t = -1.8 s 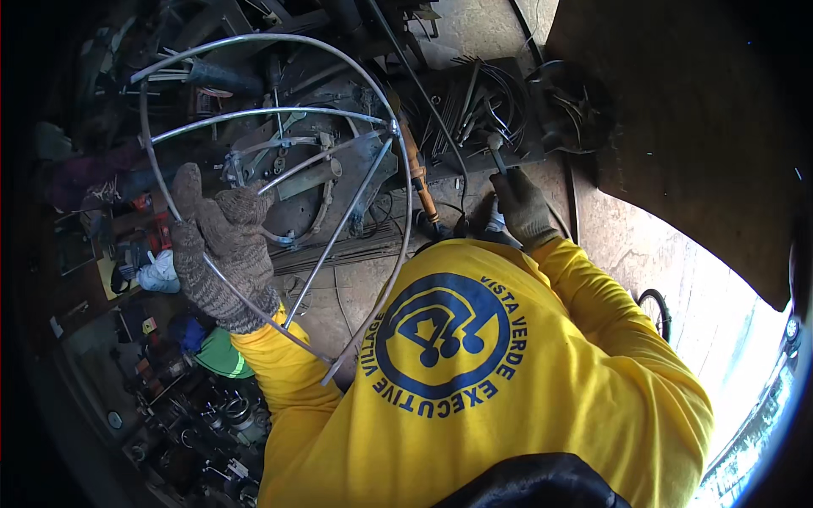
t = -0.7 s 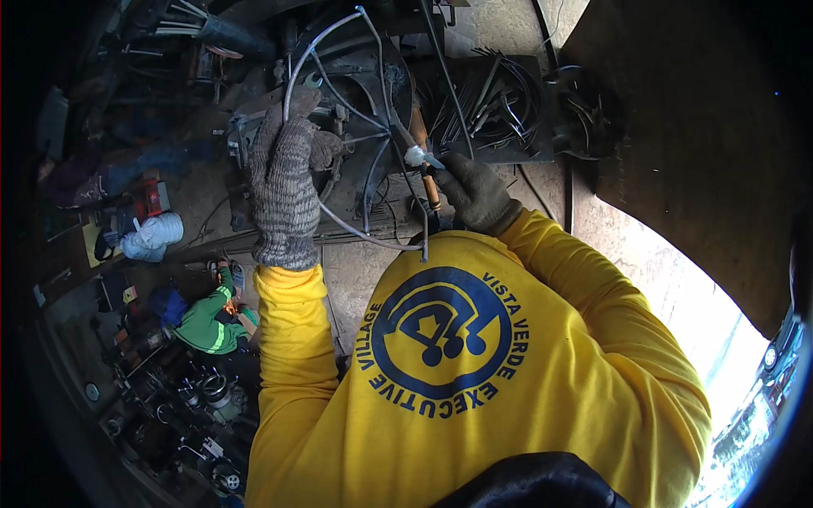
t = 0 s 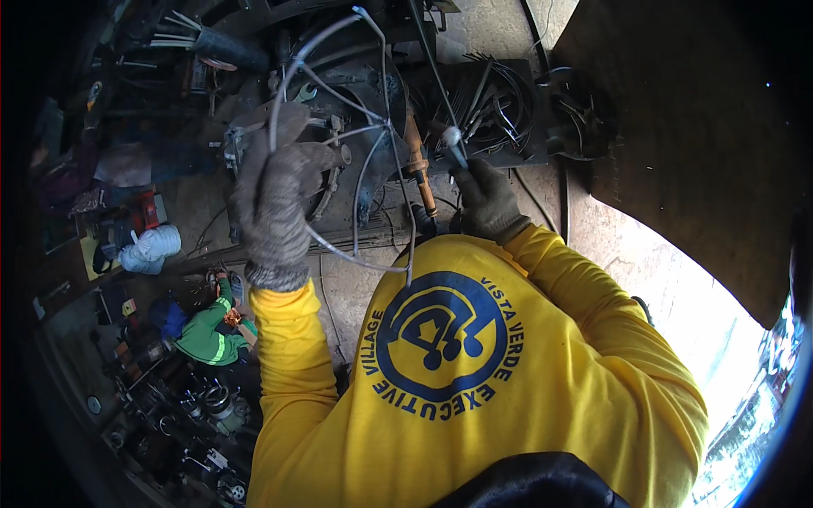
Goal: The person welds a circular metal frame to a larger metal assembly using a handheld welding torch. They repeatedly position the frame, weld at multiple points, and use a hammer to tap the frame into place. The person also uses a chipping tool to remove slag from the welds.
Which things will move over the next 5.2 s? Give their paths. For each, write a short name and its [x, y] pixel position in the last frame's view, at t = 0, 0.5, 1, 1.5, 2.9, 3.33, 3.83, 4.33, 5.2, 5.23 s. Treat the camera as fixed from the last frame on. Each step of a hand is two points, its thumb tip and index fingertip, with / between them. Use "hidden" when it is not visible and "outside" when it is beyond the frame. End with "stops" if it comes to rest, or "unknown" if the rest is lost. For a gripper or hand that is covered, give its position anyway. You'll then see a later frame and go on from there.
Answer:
curved metal rod frame: [343, 142] [291, 144] [294, 146] [294, 146] [238, 192] [272, 175] [386, 93] [366, 172] [417, 201] [419, 201]
metal chipping hammer: [455, 144] [500, 129] [506, 132] [506, 138] [302, 57] stops
left hand: [284, 151]/[285, 108] [165, 225]/[155, 137] [150, 252]/[139, 174] [159, 250]/[157, 153] [177, 254]/[183, 197] [190, 213]/[205, 171] [289, 156]/[333, 143] [461, 224]/[446, 187] [449, 222]/[353, 185] [450, 222]/[352, 187]
right hand: [456, 172]/[458, 173] [488, 161]/[488, 170] [492, 167]/[492, 178] [492, 175]/[493, 180] [328, 86]/[322, 72] [385, 163]/[364, 110] [470, 39]/[443, 40] [356, 137]/[363, 130] [490, 165]/[459, 135] [487, 169]/[459, 146]

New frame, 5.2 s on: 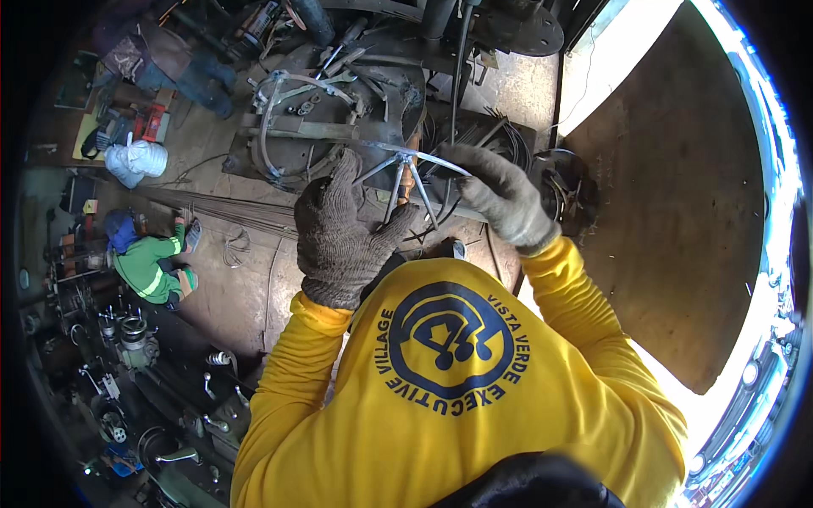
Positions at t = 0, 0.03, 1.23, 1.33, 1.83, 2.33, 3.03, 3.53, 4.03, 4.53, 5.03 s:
curved metal rod frame: [396, 184] [398, 185] [347, 178] [348, 177] [378, 164] [376, 179] [357, 206] [369, 215] [365, 216] [357, 224] [355, 221]
metal chipping hammer: [356, 46] [356, 46] [356, 46] [356, 46] [356, 46] [356, 46] [352, 57] [373, 41] [387, 156] [380, 186] [385, 197]
left hand: [415, 215]/[353, 150] [415, 215]/[352, 151] [366, 227]/[304, 163] [366, 225]/[305, 163] [398, 216]/[319, 153] [394, 229]/[326, 178] [386, 227]/[330, 198] [393, 230]/[341, 206] [383, 230]/[338, 214] stops
right hand: [465, 173]/[450, 148] [461, 177]/[446, 157] [376, 241]/[424, 132] [372, 239]/[424, 133] [416, 207]/[444, 117] [414, 217]/[428, 141] [364, 90]/[388, 78] [396, 81]/[397, 81] [415, 194]/[412, 190] [412, 206]/[408, 190] [416, 207]/[415, 196]

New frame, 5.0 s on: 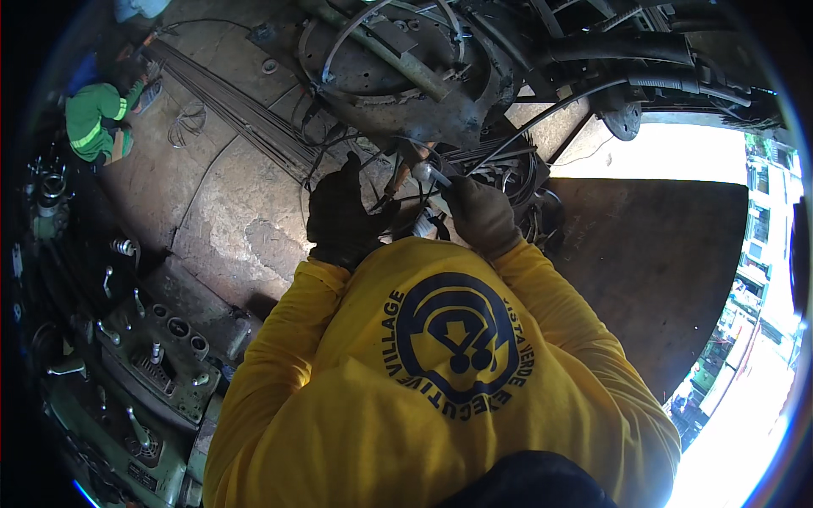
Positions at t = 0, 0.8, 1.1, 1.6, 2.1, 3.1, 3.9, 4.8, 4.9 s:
metal chipping hammer: [427, 171] [509, 98] [489, 20] [480, 8] [480, 8] hidden hidden hidden hidden
welding electrode holder with cable: [668, 79] [668, 79] [668, 79] [668, 79] [668, 79] [689, 88] [644, 242] [518, 265] [511, 268]
left hand: [393, 203]/[354, 152] [391, 205]/[353, 156] [393, 203]/[349, 153] [392, 205]/[349, 157] [391, 203]/[343, 152] [375, 197]/[338, 144] stops
right hand: [446, 196]/[450, 184] [487, 144]/[494, 133] [498, 58]/[506, 61] [453, 141]/[462, 121] [413, 201]/[414, 197] [634, 57]/[629, 57] [606, 224]/[609, 206] [483, 261]/[500, 244] [478, 265]/[497, 247]

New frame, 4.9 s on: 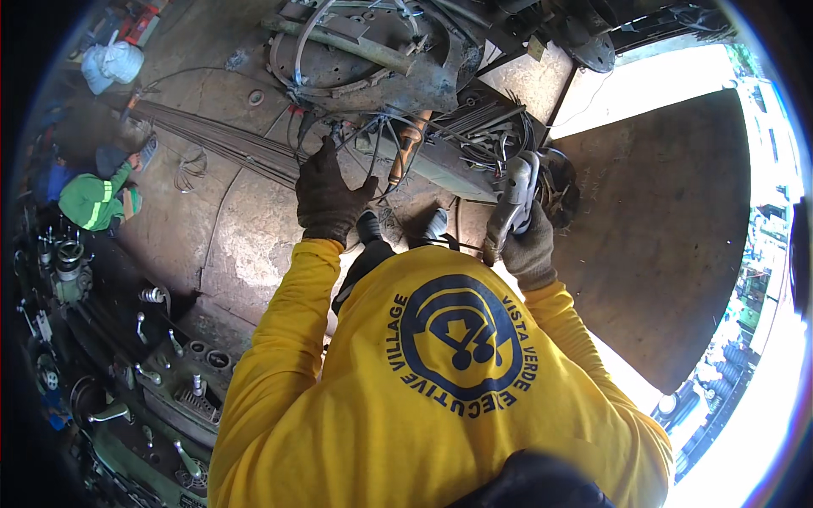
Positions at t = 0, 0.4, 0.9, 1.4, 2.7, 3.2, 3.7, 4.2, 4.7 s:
welding electrode holder with cable: [513, 203] [503, 206] [498, 205] [498, 206] [500, 203] [495, 204] [496, 206] [489, 203] [484, 206]
left hand: [370, 181]/[325, 137] [372, 180]/[327, 136] [371, 181]/[326, 138] [378, 170]/[340, 142] [376, 184]/[329, 137] [368, 165]/[347, 154] [370, 189]/[328, 138] [366, 179]/[329, 141] [359, 184]/[322, 145]
right hand: [490, 222]/[504, 200] [483, 228]/[500, 209] [479, 227]/[496, 209] [487, 236]/[496, 208] [483, 224]/[499, 199] [485, 230]/[494, 207] [484, 224]/[491, 201] stops

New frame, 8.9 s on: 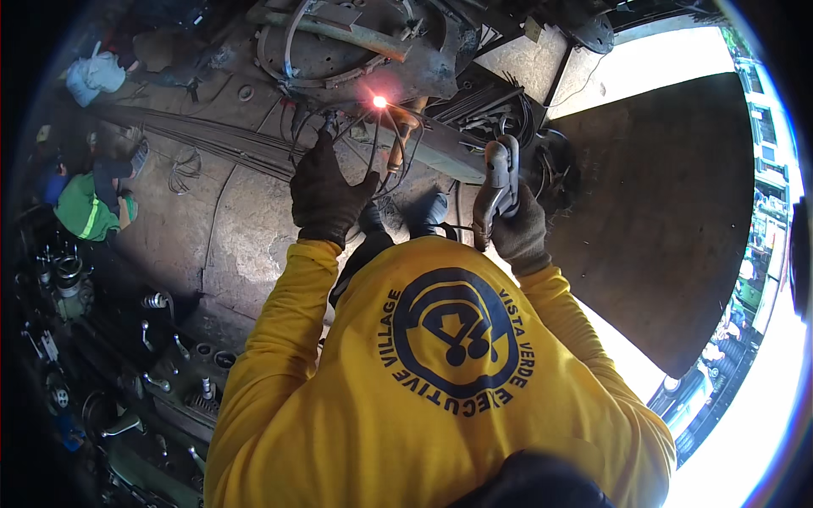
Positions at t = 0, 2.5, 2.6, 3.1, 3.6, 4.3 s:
left hand: [372, 176]/[321, 131] [375, 170]/[325, 123] [375, 171]/[325, 123] [372, 170]/[322, 123] [367, 150]/[337, 128] [377, 171]/[328, 124]

